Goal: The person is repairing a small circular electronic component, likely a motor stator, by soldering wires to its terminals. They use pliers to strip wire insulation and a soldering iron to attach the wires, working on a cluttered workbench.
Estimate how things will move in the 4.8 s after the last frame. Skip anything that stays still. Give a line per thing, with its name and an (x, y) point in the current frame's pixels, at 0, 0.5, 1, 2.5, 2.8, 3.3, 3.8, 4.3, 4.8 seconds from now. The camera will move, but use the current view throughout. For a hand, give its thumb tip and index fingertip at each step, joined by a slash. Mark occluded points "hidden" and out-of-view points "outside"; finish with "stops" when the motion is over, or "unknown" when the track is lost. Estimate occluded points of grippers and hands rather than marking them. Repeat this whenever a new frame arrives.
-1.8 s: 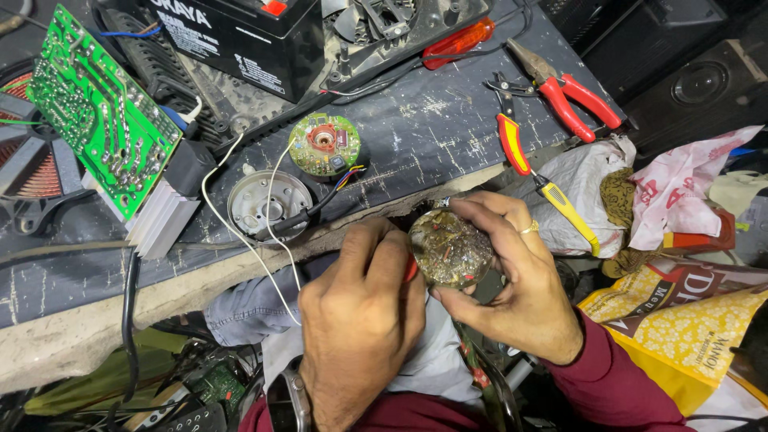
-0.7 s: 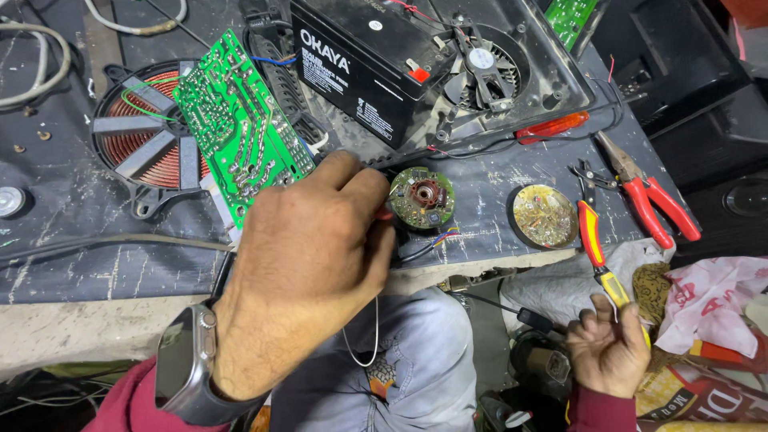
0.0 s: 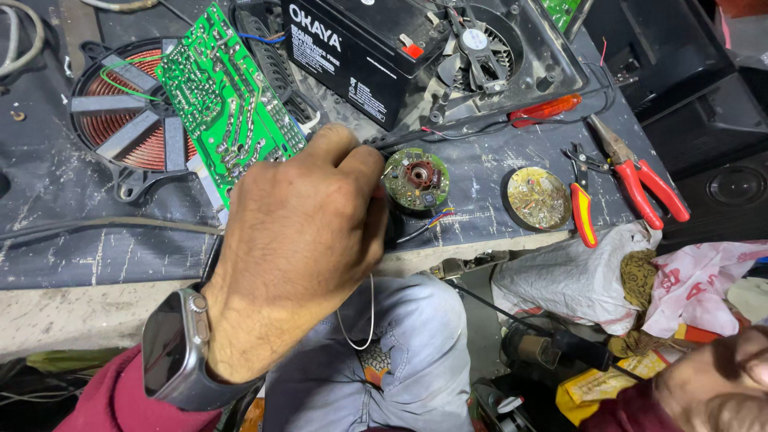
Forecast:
red spool of solder wire: (386, 201) (388, 204) (372, 219) (324, 262) (326, 256) (381, 290) (401, 295) (402, 333) (384, 278)
yellow soldering iron: (641, 297) (694, 323) (521, 215) (478, 210) (442, 218) (571, 243) (557, 241) (548, 290) (689, 271)
round green stator circuit board: (416, 179) (416, 179) (419, 176) (419, 198) (409, 198) (425, 195) stops
thin white wire: (359, 347) (359, 347) (359, 347) (359, 347) (359, 347) (359, 347) (315, 256) (423, 298) (454, 313)
left hand: (377, 189)/(362, 190) (389, 207)/(381, 195) (398, 203)/(390, 194) (356, 245)/(351, 194) (353, 247)/(351, 197) (399, 277)/(393, 262) (421, 295)/(408, 215) (454, 331)/(439, 273) (402, 238)/(390, 234)
right hand: outside/(742, 351) (727, 380)/(718, 338) (429, 211)/(537, 189) (424, 247)/(464, 216) (428, 231)/(426, 230) (461, 282)/(566, 266) (438, 288)/(549, 259) (530, 315)/(499, 269) (653, 327)/(674, 275)

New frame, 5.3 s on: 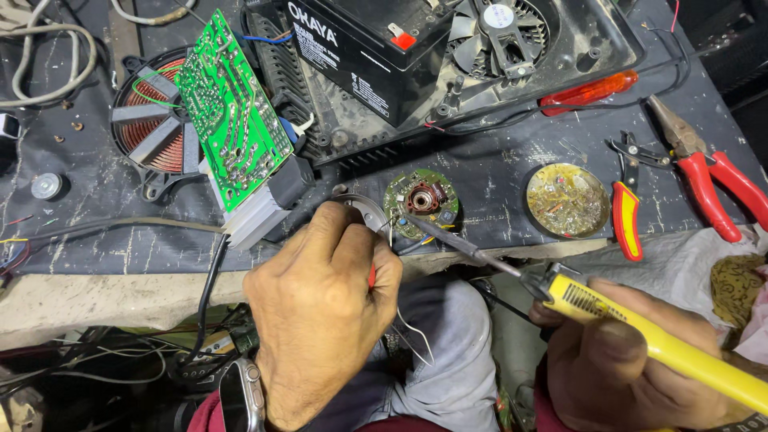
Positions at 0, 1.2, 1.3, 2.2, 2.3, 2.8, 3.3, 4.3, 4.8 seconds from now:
red spool of solder wire: (371, 277) hidden hidden (329, 318) (353, 335) (363, 330) (372, 326) (369, 330) hidden
yellow soldering iron: (588, 302) (566, 289) (565, 288) (603, 306) (583, 293) (568, 285) (579, 289) (556, 330) (666, 326)
thin white wire: (428, 354) (429, 348) (428, 348) (421, 363) (421, 363) (416, 343) (411, 352) (395, 295) (397, 292)
left hand: (374, 241)/(363, 255) (383, 241)/(371, 245) (385, 240)/(371, 246) (383, 288)/(337, 283) (398, 310)/(361, 295) (415, 320)/(386, 239) (412, 318)/(389, 244) (399, 321)/(378, 245) (399, 314)/(375, 243)
right hand: (617, 320)/(591, 284) (599, 312)/(587, 274) (598, 313)/(584, 274) (646, 299)/(608, 262) (636, 317)/(603, 277) (610, 316)/(602, 286) (637, 314)/(609, 292) (595, 367)/(603, 334) (728, 368)/(689, 317)

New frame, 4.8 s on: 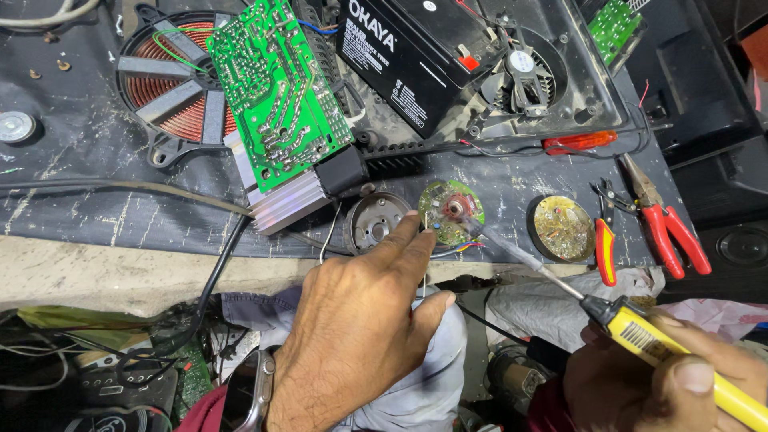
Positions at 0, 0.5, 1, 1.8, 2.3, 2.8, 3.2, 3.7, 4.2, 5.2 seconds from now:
red spool of solder wire: hidden hidden hidden (383, 307) (164, 396) outside outside outside (14, 140) (63, 139)
yellow soldering iron: (642, 337) (645, 337) (644, 340) (736, 415) (618, 322) (627, 325) (627, 325) (627, 325) (627, 325) hidden
thin white wire: (425, 286) (422, 284) (418, 284) (426, 361) (426, 361) (426, 361) (359, 297) (332, 296) (440, 297) (452, 320)
left hand: (441, 304)/(423, 235) (446, 304)/(425, 235) (446, 301)/(422, 234) (432, 306)/(418, 236) (267, 314)/(205, 249) (2, 173)/outside (14, 145)/outside (46, 171)/outside (336, 334)/(342, 317) (415, 346)/(413, 337)
right hand: (700, 369)/(659, 331) (694, 374)/(650, 328) (703, 378)/(652, 334) outside/(741, 413) (620, 313)/(598, 297) (481, 356)/(494, 342) (341, 329)/(354, 309) (336, 307)/(344, 305) (377, 403)/(391, 395) (647, 233)/(659, 221)

